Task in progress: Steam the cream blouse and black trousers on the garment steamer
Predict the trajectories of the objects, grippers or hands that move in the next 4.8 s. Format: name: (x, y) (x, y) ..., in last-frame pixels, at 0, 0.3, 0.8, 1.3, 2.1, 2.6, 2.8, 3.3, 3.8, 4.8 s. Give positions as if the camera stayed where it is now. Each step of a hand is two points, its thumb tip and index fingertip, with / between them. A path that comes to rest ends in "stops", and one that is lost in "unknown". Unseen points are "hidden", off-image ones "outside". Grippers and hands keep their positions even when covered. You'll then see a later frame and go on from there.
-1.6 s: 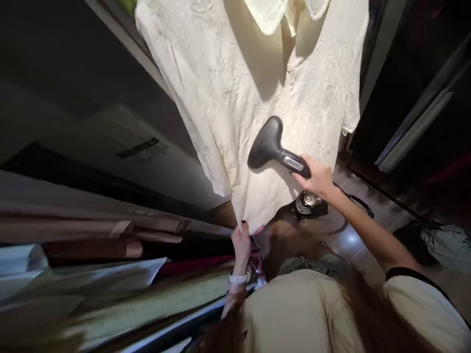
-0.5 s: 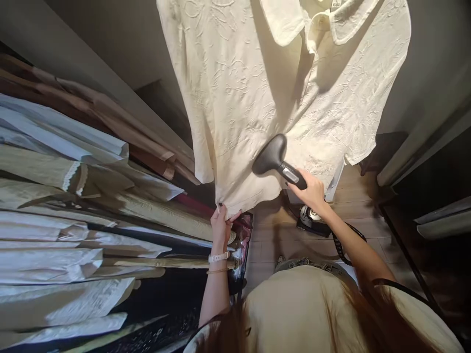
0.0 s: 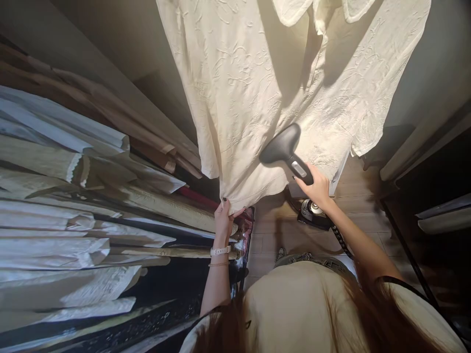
black garment steamer head: (285, 151) (285, 160) (294, 171) (307, 178) (304, 139) (297, 171) (332, 170) (379, 154) (321, 128) (320, 145)
cream embroidered blouse: (283, 88) (282, 89) (277, 91) (298, 93) (292, 96) (297, 89) (305, 86) (324, 82) (338, 70) (332, 86)
left hand: (228, 199)/(231, 196) (230, 201)/(232, 197) (231, 201)/(232, 198) (263, 200)/(261, 197) (273, 214)/(270, 208) (271, 207)/(269, 205) (263, 196)/(261, 196) (306, 180)/(306, 179) (306, 183)/(310, 183) (296, 186)/(300, 186)
right hand: (296, 177)/(301, 164) (297, 184)/(301, 172) (304, 193)/(309, 182) (320, 201)/(324, 189) (314, 172)/(320, 157) (310, 195)/(312, 183) (334, 198)/(340, 188) (370, 193)/(392, 183) (330, 164)/(345, 145) (328, 173)/(340, 160)

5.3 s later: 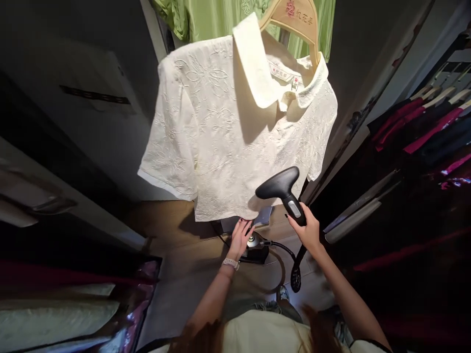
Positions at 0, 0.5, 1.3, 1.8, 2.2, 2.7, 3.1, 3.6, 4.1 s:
black garment steamer head: (283, 189) (319, 159) (286, 150) (282, 153) (282, 173) (289, 177) (309, 126) (306, 128) (302, 138)
cream embroidered blouse: (247, 132) (235, 127) (245, 126) (248, 122) (256, 124) (257, 121) (248, 128) (243, 132) (241, 133)
left hand: (244, 221)/(244, 218) (279, 192)/(275, 191) (289, 199)/(286, 198) (291, 199)/(289, 198) (294, 200)/(290, 203) (294, 203)/(292, 203) (294, 203)/(292, 204) (294, 206)/(292, 206) (293, 208)/(290, 210)
right hand: (290, 216)/(296, 204) (332, 182)/(333, 169) (304, 167)/(304, 154) (299, 174)/(299, 161) (302, 184)/(299, 173) (309, 188)/(307, 177) (321, 158)/(326, 142) (314, 157)/(319, 144) (311, 164)/(315, 154)

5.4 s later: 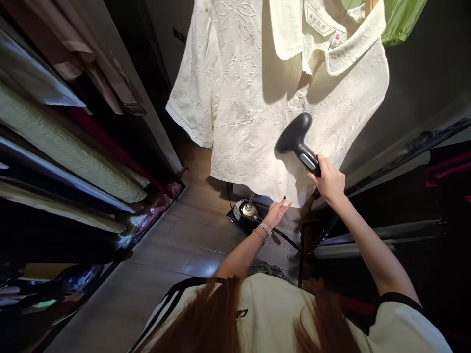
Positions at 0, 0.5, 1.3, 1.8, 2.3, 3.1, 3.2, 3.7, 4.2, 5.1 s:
black garment steamer head: (297, 140) (286, 173) (326, 168) (351, 142) (304, 142) (291, 150) (279, 164) (288, 160) (301, 165) (343, 176)
cream embroidered blouse: (276, 103) (291, 103) (269, 104) (242, 96) (246, 93) (250, 94) (250, 93) (254, 100) (252, 103) (280, 105)
left hand: (285, 200)/(280, 202) (290, 200)/(285, 203) (283, 198)/(281, 198) (261, 191)/(258, 190) (253, 196)/(249, 195) (255, 197)/(253, 197) (256, 196)/(254, 195) (257, 194)/(255, 193) (260, 197)/(257, 197) (288, 202)/(283, 200)
right hand: (309, 174)/(315, 159) (302, 190)/(305, 178) (328, 197)/(339, 187) (347, 174)/(360, 164) (317, 169)/(324, 156) (300, 180)/(304, 168) (296, 183)/(298, 171) (299, 185)/(302, 174) (312, 189)/(316, 178) (353, 197)/(359, 185)

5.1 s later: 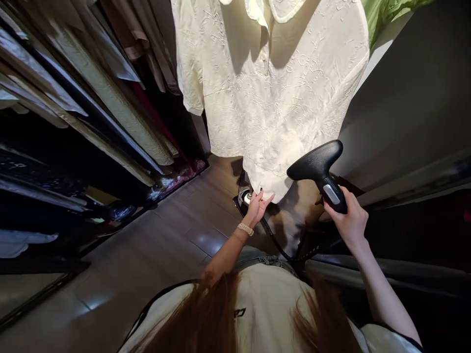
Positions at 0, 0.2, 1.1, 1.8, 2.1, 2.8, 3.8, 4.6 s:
black garment steamer head: (320, 171) (308, 163) (299, 184) (298, 197) (298, 169) (279, 177) (366, 201) (428, 243)
cream embroidered blouse: (269, 83) (279, 88) (265, 97) (267, 96) (269, 93) (281, 83) (247, 70) (261, 74)
left hand: (264, 191)/(261, 188) (273, 201)/(270, 196) (285, 208)/(281, 208) (292, 208)/(289, 210) (294, 210)/(290, 211) (298, 212)/(294, 212) (308, 154)/(307, 152) (373, 147)/(367, 148)
right hand: (326, 198)/(337, 186) (322, 192)/(329, 178) (302, 210)/(313, 200) (295, 217)/(307, 213) (297, 197)/(308, 188) (296, 199)/(297, 187) (343, 218)/(351, 220) (390, 250)/(392, 256)

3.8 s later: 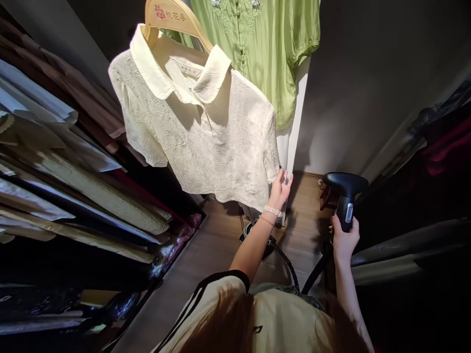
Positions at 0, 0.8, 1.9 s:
black garment steamer head: (346, 192) (403, 208) (319, 143)
cream embroidered blouse: (206, 132) (219, 131) (227, 134)
left hand: (282, 173)/(281, 172) (328, 148)/(325, 150) (340, 164)/(338, 163)
right hand: (334, 216)/(343, 214) (378, 228)/(386, 232) (351, 153)/(350, 134)

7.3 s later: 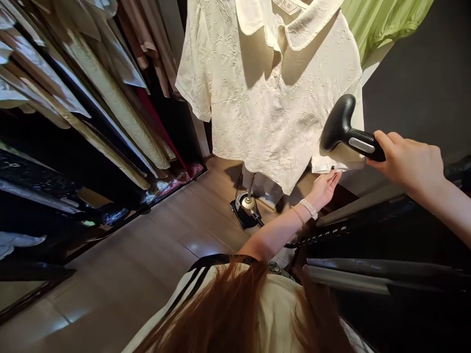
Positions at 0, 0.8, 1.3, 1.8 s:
black garment steamer head: (346, 130) (341, 143) (359, 136) (338, 153)
right hand: (371, 152)/(381, 139) (362, 170)/(370, 156) (369, 167)/(382, 151) (353, 178)/(364, 163)

